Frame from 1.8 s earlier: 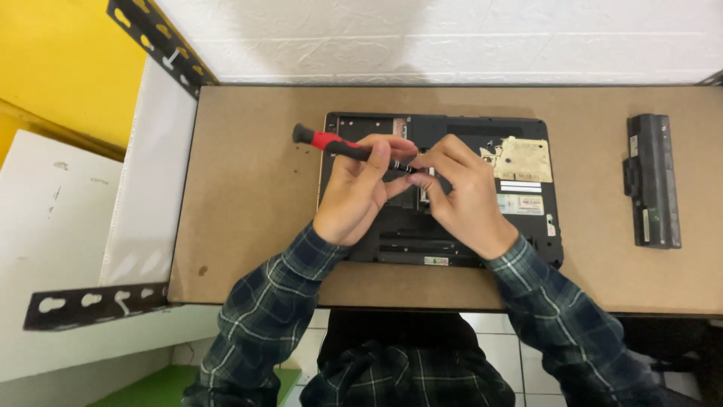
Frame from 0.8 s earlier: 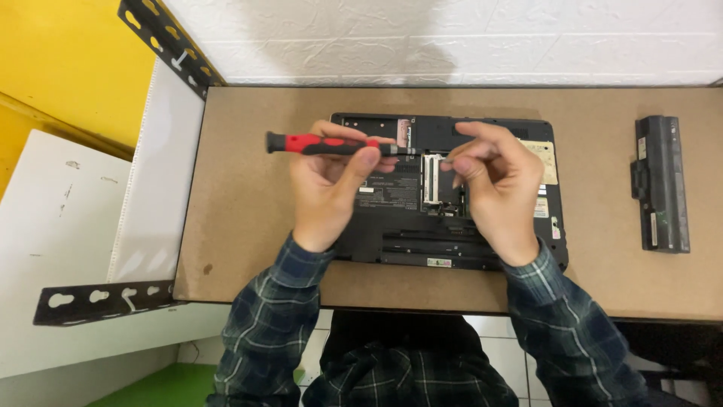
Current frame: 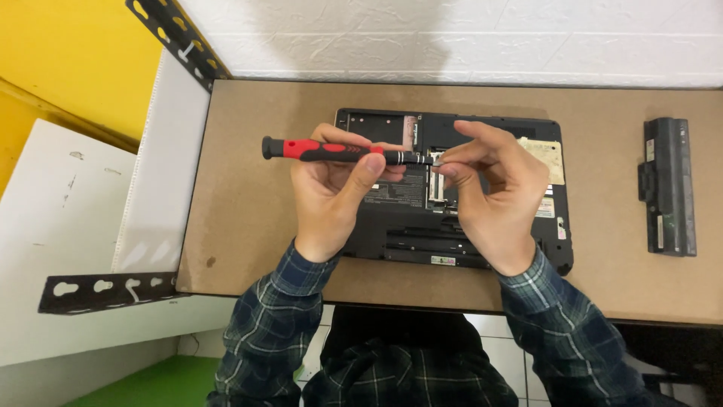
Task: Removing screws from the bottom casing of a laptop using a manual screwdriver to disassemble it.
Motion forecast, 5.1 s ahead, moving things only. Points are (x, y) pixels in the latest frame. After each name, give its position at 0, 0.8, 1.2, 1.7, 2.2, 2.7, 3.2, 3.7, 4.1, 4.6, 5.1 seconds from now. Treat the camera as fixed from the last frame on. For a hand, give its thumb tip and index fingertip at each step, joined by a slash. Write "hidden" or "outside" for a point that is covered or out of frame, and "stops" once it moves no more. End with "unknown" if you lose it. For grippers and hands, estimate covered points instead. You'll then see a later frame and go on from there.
red and black screwdriver: (348, 153) (262, 145) (292, 155) (318, 164) (298, 153) (311, 165) (316, 166) (317, 173) (328, 162) (398, 131) (499, 130)
left hand: (379, 157)/(369, 144) (280, 141)/(285, 132) (304, 159)/(302, 152) (340, 176)/(333, 164) (328, 168)/(317, 154) (354, 175)/(344, 156) (358, 182)/(342, 154) (361, 189)/(338, 151) (374, 181)/(355, 163) (423, 148)/(417, 131) (505, 153)/(516, 130)
right hand: (443, 154)/(455, 123) (411, 182)/(411, 144) (461, 171)/(458, 144) (464, 165)/(460, 140) (450, 172)/(445, 149) (384, 185)/(376, 197) (397, 185)/(390, 203) (405, 189)/(397, 192) (402, 189)/(392, 198) (505, 156)/(499, 145) (555, 137)/(539, 135)

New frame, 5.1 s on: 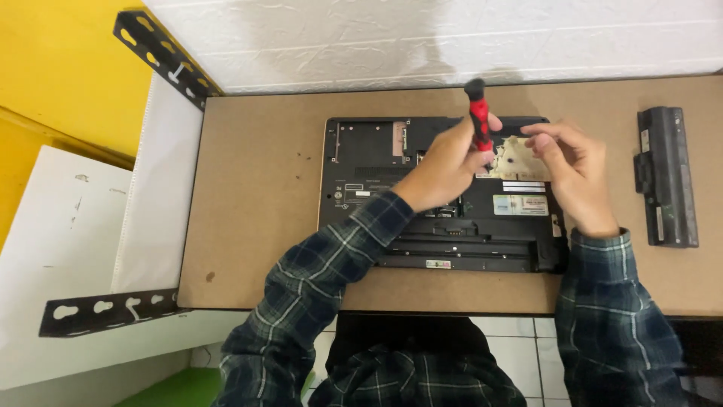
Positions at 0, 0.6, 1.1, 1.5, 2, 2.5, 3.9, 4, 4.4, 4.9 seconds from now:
red and black screwdriver: (481, 130) (447, 110) (560, 100) (576, 108) (541, 94) (578, 210) (593, 229) (593, 231) (593, 238) (595, 242)
left hand: (489, 153)/(498, 129) (456, 136)/(460, 117) (557, 124)/(567, 93) (551, 133)/(599, 83) (549, 118)/(551, 101) (583, 233)/(589, 216) (595, 262)/(595, 232) (589, 246)/(603, 232) (593, 262)/(578, 241) (585, 252)/(602, 232)
right hand: (537, 135)/(522, 133) (509, 151)/(499, 143) (599, 131)/(586, 119) (596, 127)/(583, 117) (607, 129)/(595, 121) (621, 179)/(613, 164) (561, 249)/(591, 204) (569, 245)/(586, 208) (571, 242)/(578, 213) (568, 246)/(584, 210)

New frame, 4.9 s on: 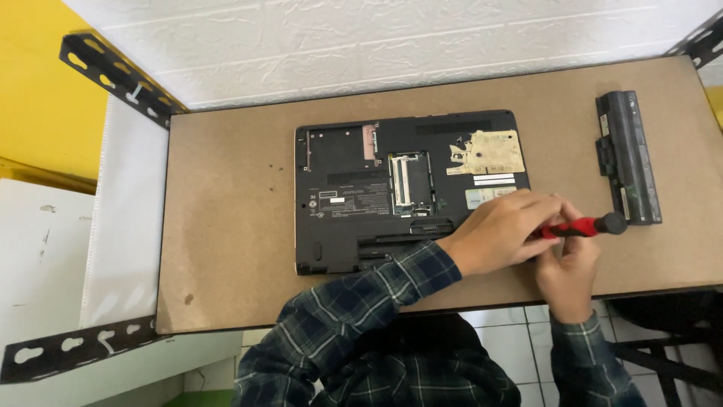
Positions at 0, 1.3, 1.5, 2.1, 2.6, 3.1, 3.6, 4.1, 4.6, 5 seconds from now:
red and black screwdriver: (566, 230) (537, 165) (511, 149) (494, 148) (482, 162) (471, 177) (417, 161) (367, 175) (317, 181) (246, 181)
left hand: (557, 240)/(571, 219) (552, 201)/(553, 191) (541, 187)/(537, 177) (531, 179)/(527, 167) (532, 179)/(529, 170) (520, 188)/(514, 171) (466, 180)/(461, 163) (398, 185)/(397, 180) (358, 190)/(354, 184) (268, 185)/(271, 178)
right hand: (541, 235)/(553, 198) (540, 229)/(568, 197) (574, 220)/(590, 196) (565, 189)/(588, 168) (562, 178)/(585, 159) (540, 167)/(568, 148) (486, 167)/(521, 126) (430, 194)/(454, 138) (416, 188)/(425, 147) (413, 228)/(408, 200)

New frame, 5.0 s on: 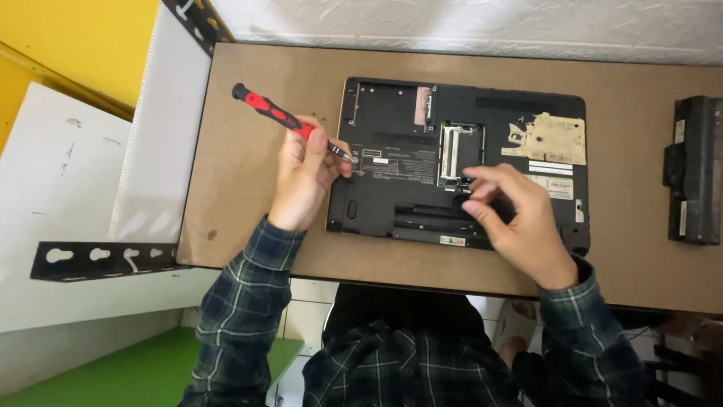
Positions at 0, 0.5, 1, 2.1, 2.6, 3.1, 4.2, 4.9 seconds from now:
red and black screwdriver: (294, 123) (277, 153) (304, 131) (335, 136) (332, 137) (332, 132) (336, 132) (325, 122)
left hand: (317, 131)/(319, 125) (321, 162)/(313, 159) (338, 147)/(332, 143) (356, 161)/(339, 152) (361, 162)/(342, 140) (357, 158)/(331, 146) (345, 159)/(344, 140) (346, 157)/(340, 151)
right hand: (462, 203)/(463, 172) (473, 235)/(466, 203) (444, 240)/(432, 210) (309, 131)/(310, 111) (308, 138)/(301, 91) (316, 126)/(309, 78) (321, 129)/(309, 92) (313, 145)/(311, 71)

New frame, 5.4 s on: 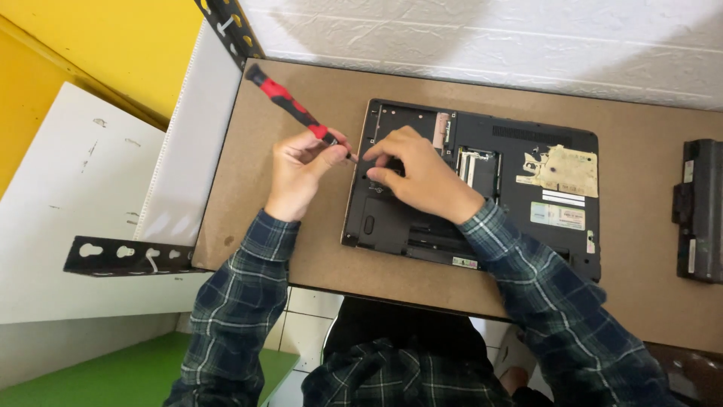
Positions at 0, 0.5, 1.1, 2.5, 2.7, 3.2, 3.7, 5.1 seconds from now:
red and black screwdriver: (302, 113) (285, 106) (325, 128) (329, 219) (342, 219) (350, 209) (411, 208) (493, 233)
left hand: (348, 146)/(345, 133) (330, 137)/(321, 119) (366, 157)/(343, 126) (372, 232)/(365, 226) (379, 226)/(383, 229) (397, 220)/(390, 219) (455, 220)/(452, 224) (507, 255)/(497, 240)
right hand: (370, 174)/(363, 161) (365, 186)/(366, 177) (390, 178)/(386, 168) (432, 159)/(423, 155) (468, 197)/(456, 180) (636, 221)/(634, 207) (641, 220)/(637, 205) (580, 241)/(578, 232)

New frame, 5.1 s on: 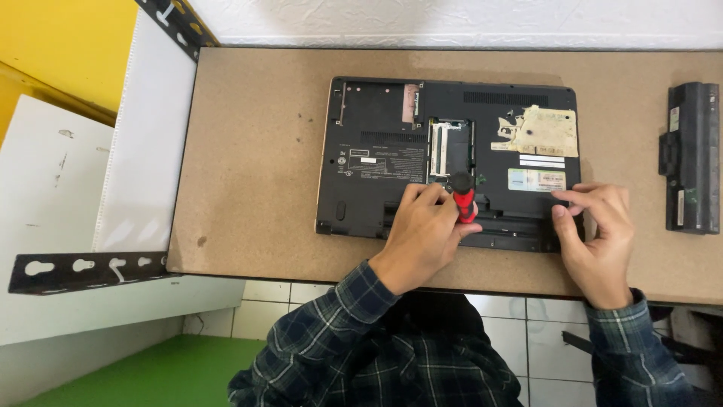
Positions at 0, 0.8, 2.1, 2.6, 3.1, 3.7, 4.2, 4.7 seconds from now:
red and black screwdriver: (464, 207) (494, 213) (499, 214) (492, 209) (490, 213) (486, 222) (493, 215) (497, 215)
left hand: (480, 228)/(470, 213) (489, 220)/(482, 210) (500, 226)/(501, 214) (507, 225)/(500, 223) (517, 224)/(482, 224) (501, 237)/(483, 226) (510, 222)/(481, 221) (499, 220)/(514, 216)
right hand: (557, 205)/(554, 196) (547, 224)/(541, 198) (500, 215)/(495, 177) (501, 204)/(479, 191) (508, 214)/(522, 189) (507, 220)/(486, 201) (512, 196)/(502, 198) (501, 194)/(517, 203)

